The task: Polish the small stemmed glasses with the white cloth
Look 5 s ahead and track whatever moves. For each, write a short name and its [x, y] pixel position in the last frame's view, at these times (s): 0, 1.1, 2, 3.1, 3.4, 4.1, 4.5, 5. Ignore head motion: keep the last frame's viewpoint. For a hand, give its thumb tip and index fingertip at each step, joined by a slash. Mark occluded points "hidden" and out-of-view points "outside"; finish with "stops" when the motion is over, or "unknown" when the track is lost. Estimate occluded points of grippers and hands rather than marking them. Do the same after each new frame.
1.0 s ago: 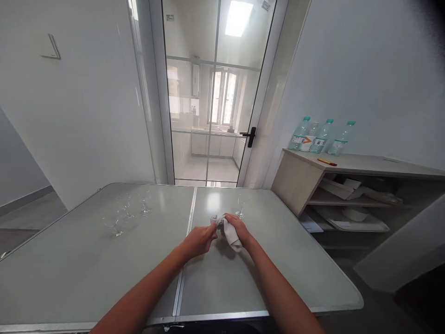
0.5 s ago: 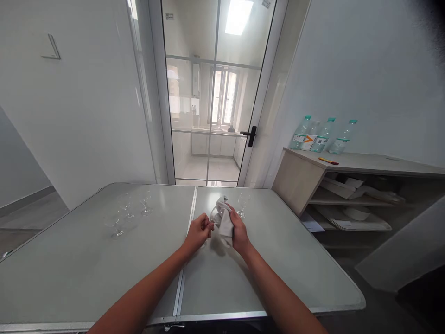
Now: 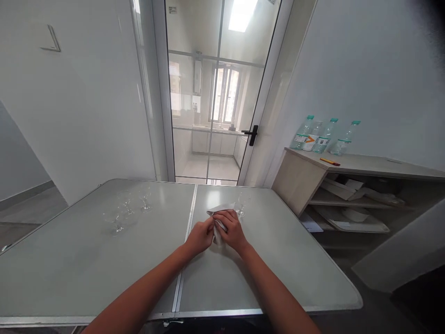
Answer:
small stemmed glass: [217, 225] [220, 221] [222, 229] [223, 231] [222, 228] [214, 215] [216, 214] [208, 220]
left hand: [213, 230]/[212, 231] [216, 225]/[209, 229] [221, 233]/[205, 231] [216, 238]/[204, 236] [220, 231]/[206, 232] [211, 221]/[213, 224] [206, 212]/[209, 218] [211, 214]/[205, 208]
right hand: [217, 223]/[211, 219] [227, 210]/[220, 217] [236, 210]/[231, 216] [231, 215]/[228, 222] [231, 211]/[226, 218] [215, 219]/[213, 216] [219, 219]/[214, 218] [209, 229]/[210, 225]

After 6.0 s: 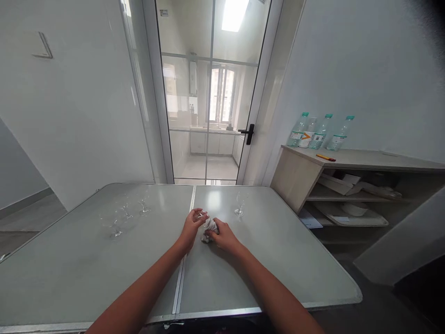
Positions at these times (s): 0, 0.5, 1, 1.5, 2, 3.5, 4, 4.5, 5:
white cloth: [209, 231] [210, 240] [210, 235] [212, 227] [214, 235] [217, 237] [221, 235] [220, 226] [209, 239]
small stemmed glass: [203, 222] [205, 222] [205, 221] [206, 219] [207, 219] [215, 227] [220, 235] [203, 215] [204, 218]
left hand: [206, 215]/[202, 211] [204, 214]/[204, 209] [207, 217]/[207, 209] [209, 217]/[204, 209] [208, 218]/[206, 208] [217, 234]/[216, 215] [219, 242]/[225, 226] [207, 217]/[200, 203] [208, 218]/[202, 205]
right hand: [206, 232]/[210, 230] [211, 223]/[210, 230] [212, 224]/[212, 229] [211, 226]/[212, 225] [213, 224]/[212, 227] [216, 223]/[217, 221] [217, 225]/[218, 224] [220, 230]/[214, 224] [216, 245]/[204, 237]

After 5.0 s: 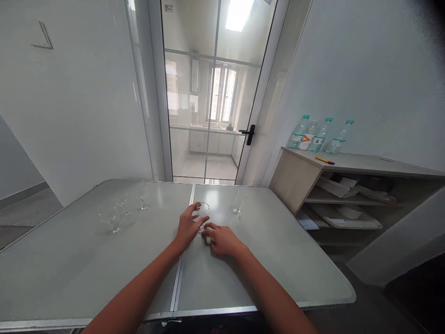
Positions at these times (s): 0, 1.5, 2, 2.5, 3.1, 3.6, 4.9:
white cloth: [208, 238] [225, 221] [225, 221] [218, 235] [220, 248] [218, 232] [218, 229]
small stemmed glass: [203, 216] [227, 203] stops
small stemmed glass: [143, 200] [143, 200] [143, 202] [188, 209] [208, 213] [206, 220] [212, 229]
left hand: [207, 217]/[201, 203] [163, 200]/[147, 189] [152, 200]/[142, 194] [192, 207]/[188, 207] [208, 217]/[209, 207] [207, 227]/[205, 210] [214, 238]/[213, 223]
right hand: [215, 243]/[202, 236] [229, 226]/[225, 214] [228, 227]/[223, 215] [213, 228]/[210, 213] [205, 229]/[202, 225] [221, 211]/[222, 215] [217, 215]/[213, 213]

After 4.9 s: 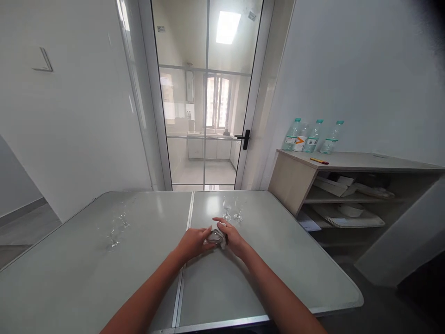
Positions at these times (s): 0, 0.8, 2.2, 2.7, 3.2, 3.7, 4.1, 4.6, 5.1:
white cloth: [219, 237] [220, 233] [218, 233] [222, 227] [220, 229] [224, 216] [218, 231] [218, 226] [218, 218]
small stemmed glass: [212, 237] [214, 235] [213, 234] [212, 236] [214, 232] [210, 226] [216, 241] [215, 232] [207, 220]
left hand: [215, 246]/[214, 231] [215, 245]/[214, 231] [215, 242]/[211, 230] [217, 233]/[214, 242] [214, 240]/[214, 225] [209, 233]/[207, 223] [213, 250]/[212, 238] [214, 234]/[206, 231] [208, 222]/[201, 228]
right hand: [217, 222]/[213, 220] [219, 222]/[217, 222] [218, 222]/[218, 220] [221, 222]/[220, 219] [222, 220]/[222, 216] [224, 223]/[224, 213] [216, 228]/[212, 233] [226, 214]/[217, 218] [216, 226]/[215, 211]

